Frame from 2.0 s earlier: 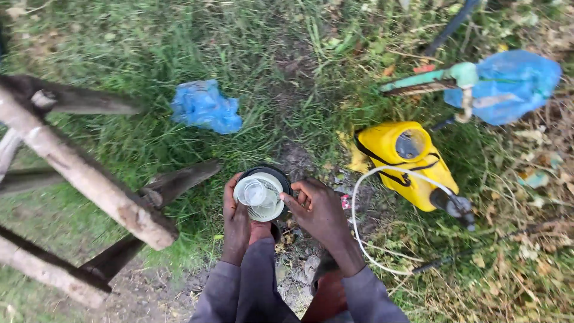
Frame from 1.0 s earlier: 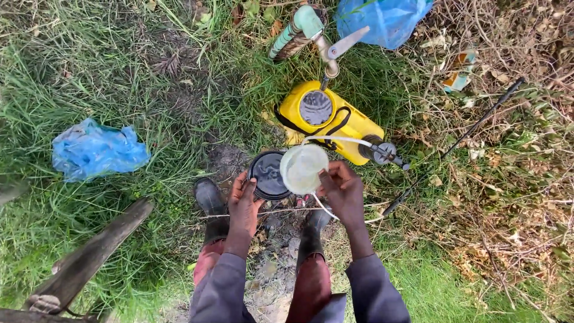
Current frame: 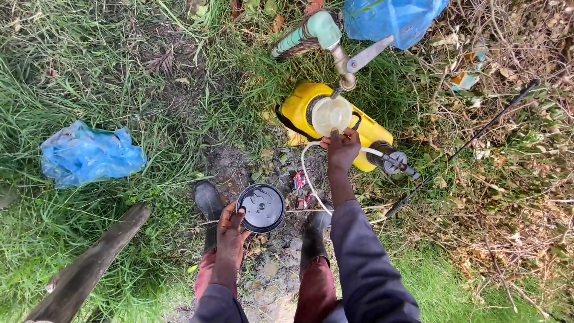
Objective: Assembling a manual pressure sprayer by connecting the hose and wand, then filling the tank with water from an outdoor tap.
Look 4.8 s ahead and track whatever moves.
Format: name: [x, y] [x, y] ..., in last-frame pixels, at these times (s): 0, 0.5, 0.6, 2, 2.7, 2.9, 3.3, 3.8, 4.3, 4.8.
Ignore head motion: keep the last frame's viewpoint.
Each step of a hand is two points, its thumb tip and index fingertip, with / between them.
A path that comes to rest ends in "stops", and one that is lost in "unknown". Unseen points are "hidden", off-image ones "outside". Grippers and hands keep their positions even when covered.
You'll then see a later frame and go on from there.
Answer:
black round tank lid: [260, 208] [261, 208] [263, 208] [266, 205] [270, 197] stops
small clear measuring cup: [335, 115] [334, 109] [334, 109] [330, 108] [335, 110] [347, 106] [329, 110] stops
left hand: [243, 211]/[239, 201] [245, 212]/[241, 202] [246, 212]/[242, 201] [248, 207]/[245, 197] [251, 198]/[249, 189] stops
right hand: [335, 129]/[342, 131] [329, 128]/[352, 117] [320, 121]/[355, 105] [310, 118]/[338, 99] [334, 112]/[341, 104] [346, 113]/[352, 103] [325, 122]/[322, 113] [336, 113]/[338, 108] [333, 118]/[334, 115] [332, 122]/[329, 121]

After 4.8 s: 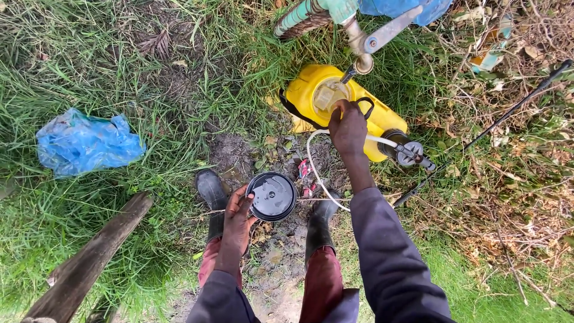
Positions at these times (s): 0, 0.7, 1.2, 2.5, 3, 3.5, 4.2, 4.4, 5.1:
black round tank lid: [271, 196] [288, 177] [312, 162] [329, 97] [327, 99] [329, 98] [329, 98] [327, 98] [327, 92]
left hand: [252, 196]/[250, 186] [267, 175]/[265, 163] [304, 138]/[314, 126] [224, 260]/[219, 255] stops
right hand: [337, 110]/[334, 109] [324, 129]/[323, 133] [326, 157]/[310, 156] [300, 85]/[354, 85] [304, 122]/[323, 71] [299, 84]/[349, 65] [299, 81]/[349, 70] [302, 120]/[319, 66] [299, 87]/[341, 66]

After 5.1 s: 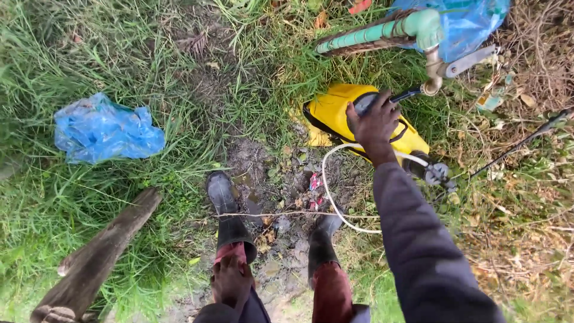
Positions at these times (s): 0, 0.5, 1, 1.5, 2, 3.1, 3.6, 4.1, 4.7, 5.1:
black spray wand with hose: [489, 164] [489, 164] [489, 164] [489, 164] [489, 164] [455, 193] [443, 193] [462, 210] [544, 245] [530, 267]
left hand: [245, 265]/[240, 258] [244, 270]/[239, 265] [244, 265]/[236, 247] [240, 259]/[234, 252] [243, 268]/[237, 263] [401, 219]/[399, 213] [410, 236]/[399, 230] [419, 232]/[418, 225] [498, 272]/[487, 257] [451, 199]/[470, 182]
right hand: [348, 103]/[388, 90] [347, 105]/[384, 89] [347, 133]/[350, 100] [345, 126]/[360, 93] [341, 112]/[365, 92] [411, 231]/[405, 232] [419, 212]/[423, 217] [441, 244]/[440, 244] outside/[518, 320] outside

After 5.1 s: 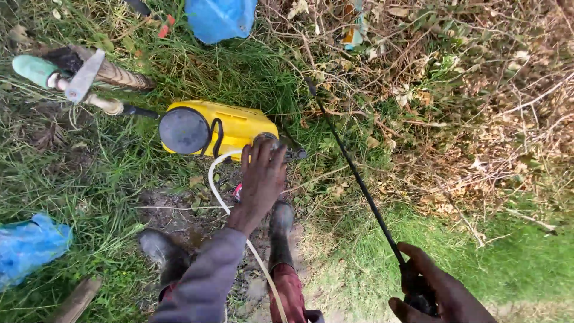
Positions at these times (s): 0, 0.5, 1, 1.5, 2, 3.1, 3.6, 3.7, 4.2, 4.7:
black spray wand with hose: [370, 199] [345, 197] [326, 198] [302, 185] [304, 169] [290, 169] stops
black sprayer shoulder strap: [215, 138] [215, 138] [215, 138] [215, 138] [215, 138] [215, 138] [202, 137] [197, 141] [213, 168] [216, 166]
left hand: [286, 166]/[287, 143] [282, 164]/[288, 135] [286, 163]/[288, 133] [285, 160]/[289, 144] [285, 159]/[290, 144] [193, 152]/[221, 124] [202, 161]/[211, 152] [200, 160]/[204, 154] [221, 187]/[217, 189] [206, 172]/[209, 167]
right hand: [393, 302]/[392, 254] [361, 287]/[362, 212] [308, 257]/[329, 219] [269, 238]/[305, 201] [272, 200]/[306, 176] [379, 209]/[379, 210] [213, 224]/[215, 232] [224, 185]/[226, 190] [226, 165]/[233, 168] [228, 171]/[233, 182]

